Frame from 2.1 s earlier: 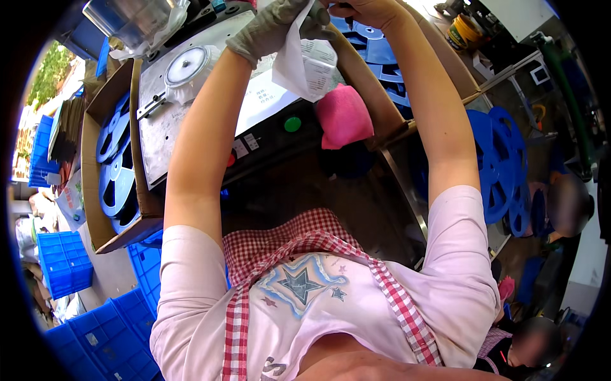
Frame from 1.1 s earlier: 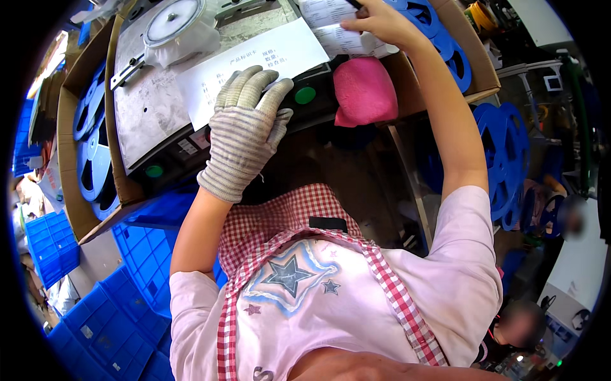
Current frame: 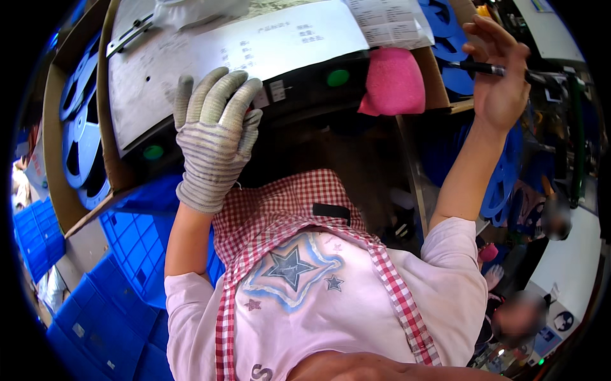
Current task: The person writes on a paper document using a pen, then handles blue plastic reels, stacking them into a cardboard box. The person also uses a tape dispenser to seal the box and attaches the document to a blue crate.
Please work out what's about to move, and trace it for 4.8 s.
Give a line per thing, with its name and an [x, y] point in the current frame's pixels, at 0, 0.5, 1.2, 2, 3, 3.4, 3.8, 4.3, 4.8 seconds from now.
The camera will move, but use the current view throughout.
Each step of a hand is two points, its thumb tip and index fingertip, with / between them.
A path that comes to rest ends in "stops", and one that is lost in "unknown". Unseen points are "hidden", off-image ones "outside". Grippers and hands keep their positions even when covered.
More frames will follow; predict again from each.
black and clear pen: [496, 70] [316, 12] [316, 9] [323, 11] [308, 16] [320, 10] stops
white paper form: [277, 43] [252, 49] [258, 48] [243, 53] [251, 50] [264, 47] [259, 48] stops
left hand: [252, 111]/[255, 82] [243, 101]/[246, 71] [241, 104]/[250, 71] [248, 96]/[258, 70] [246, 98]/[254, 72] [243, 98]/[253, 72] [245, 94]/[254, 70] stops
right hand: [538, 60]/[481, 17] [255, 23]/[261, 24] [256, 23]/[271, 23] [266, 27]/[280, 28] [272, 21]/[288, 24] [262, 28]/[280, 25] [282, 16]/[300, 17] [287, 22]/[300, 22] [284, 18]/[300, 21]

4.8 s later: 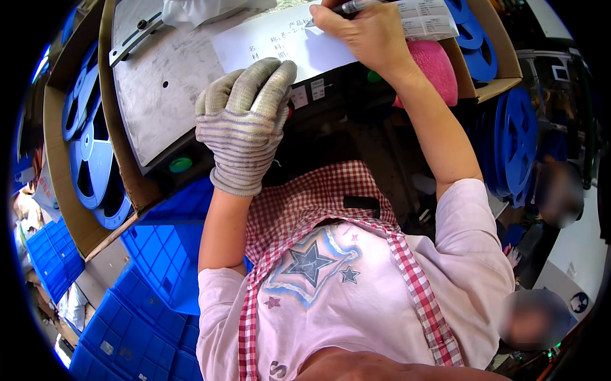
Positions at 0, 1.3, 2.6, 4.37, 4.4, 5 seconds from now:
right hand: [314, 10]/[332, 13] [289, 22]/[309, 18] [295, 25]/[317, 22] [312, 17]/[331, 20] [312, 16]/[330, 20] [291, 26]/[310, 20]

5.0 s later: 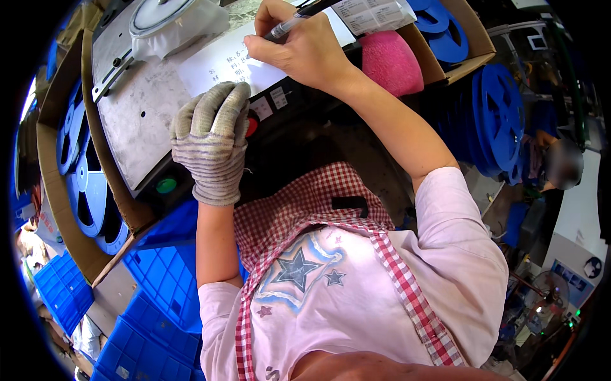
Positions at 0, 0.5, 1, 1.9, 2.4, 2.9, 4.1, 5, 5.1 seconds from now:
black and clear pen: [294, 21] [296, 18] [310, 20] [309, 22] [301, 23] [297, 21] [442, 29] [322, 11] [326, 13]
strip of printed labels: [375, 14] [375, 14] [375, 14] [375, 14] [375, 14] [375, 14] [369, 3] [390, 9] [390, 9]
white paper form: [256, 63] [255, 61] [257, 61] [255, 65] [253, 64] [252, 67] [263, 52] [243, 66] [247, 65]
left hand: [242, 105]/[244, 87] [245, 104]/[245, 85] [246, 106]/[246, 85] [245, 108]/[245, 96] [244, 110]/[244, 96] [242, 110]/[241, 95] [240, 109]/[236, 95] [302, 111]/[299, 66] [301, 109]/[302, 66]
right hand: [244, 44]/[262, 35] [252, 36]/[268, 31] [260, 35]/[277, 35] [252, 47]/[273, 43] [242, 51]/[263, 43] [243, 52]/[262, 40] outside [264, 27]/[264, 30] [271, 28]/[273, 25]

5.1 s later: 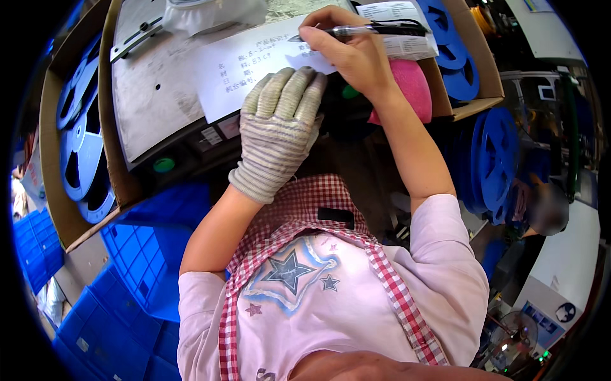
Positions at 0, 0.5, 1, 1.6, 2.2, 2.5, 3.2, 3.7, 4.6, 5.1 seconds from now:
black and clear pen: [358, 30] [381, 17] [371, 19] [363, 14] [365, 20] [370, 20] [367, 18] [366, 18] [362, 46] [373, 38]
white paper form: [269, 62] [276, 59] [273, 59] [270, 59] [270, 60] [270, 58] [266, 56] [265, 56] [256, 58] [258, 57]
left hand: [311, 117]/[323, 76] [317, 108]/[329, 66] [314, 109]/[323, 68] [313, 109]/[326, 64] [316, 107]/[327, 65] [316, 108]/[327, 65] [313, 107]/[322, 66] [308, 109]/[317, 62] [297, 108]/[305, 69] [299, 107]/[307, 68]
right hand: [303, 32]/[304, 29] [328, 22]/[340, 26] [323, 22]/[337, 22] [322, 20]/[335, 19] [332, 19]/[347, 22] [337, 18]/[352, 23] [332, 18]/[346, 22] [307, 19]/[321, 16] [301, 36]/[317, 35] [311, 31]/[328, 33]

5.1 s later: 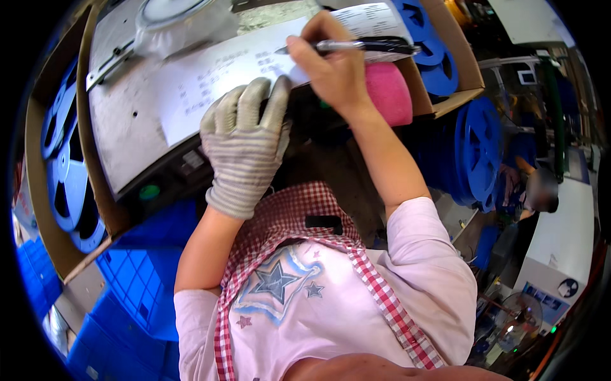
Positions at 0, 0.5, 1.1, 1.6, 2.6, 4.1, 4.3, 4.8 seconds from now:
black and clear pen: [348, 46] [345, 40] [348, 38] [344, 32] [288, 59] [329, 26] [321, 11] [319, 17]
strip of printed labels: [374, 27] [374, 27] [374, 27] [374, 27] [374, 27] [381, 41] [392, 40] [392, 40]
left hand: [278, 121]/[283, 82] [282, 120]/[288, 81] [281, 120]/[285, 84] [283, 122]/[287, 81] [250, 150]/[240, 114] [286, 191]/[302, 172] [276, 192]/[292, 173] [275, 187]/[290, 170]
right hand: [285, 43]/[302, 44] [290, 41]/[307, 47] [294, 40]/[308, 45] [296, 40]/[309, 42] [231, 73]/[250, 75] [333, 10]/outside [324, 11]/outside [326, 20]/outside

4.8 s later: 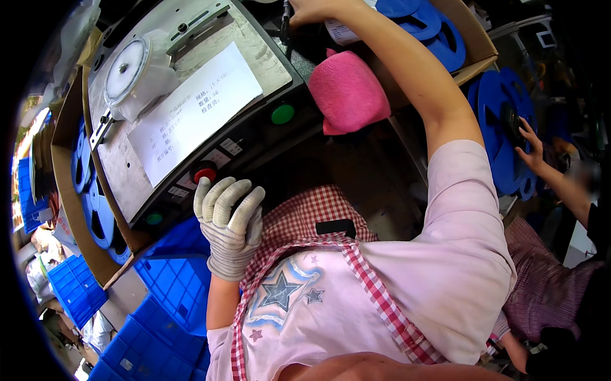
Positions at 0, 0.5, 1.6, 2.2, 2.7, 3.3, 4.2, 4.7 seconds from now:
black and clear pen: [285, 21] [278, 29] [308, 31] [308, 22] [312, 14] stops
black smartphone: hidden hidden [275, 23] [274, 10] [273, 1] [277, 2] outside [282, 1]
left hand: [256, 205]/[261, 191] [213, 181]/[205, 158] [206, 176]/[191, 157] [203, 185]/[187, 166] [206, 183]/[189, 167] [210, 180]/[193, 162] [214, 172]/[203, 149] [215, 171]/[203, 150]
right hand: [292, 22]/outside [282, 31]/[274, 2] [312, 21]/[309, 5] [311, 21]/outside [302, 23]/outside [302, 24]/outside [306, 23]/outside [312, 21]/outside

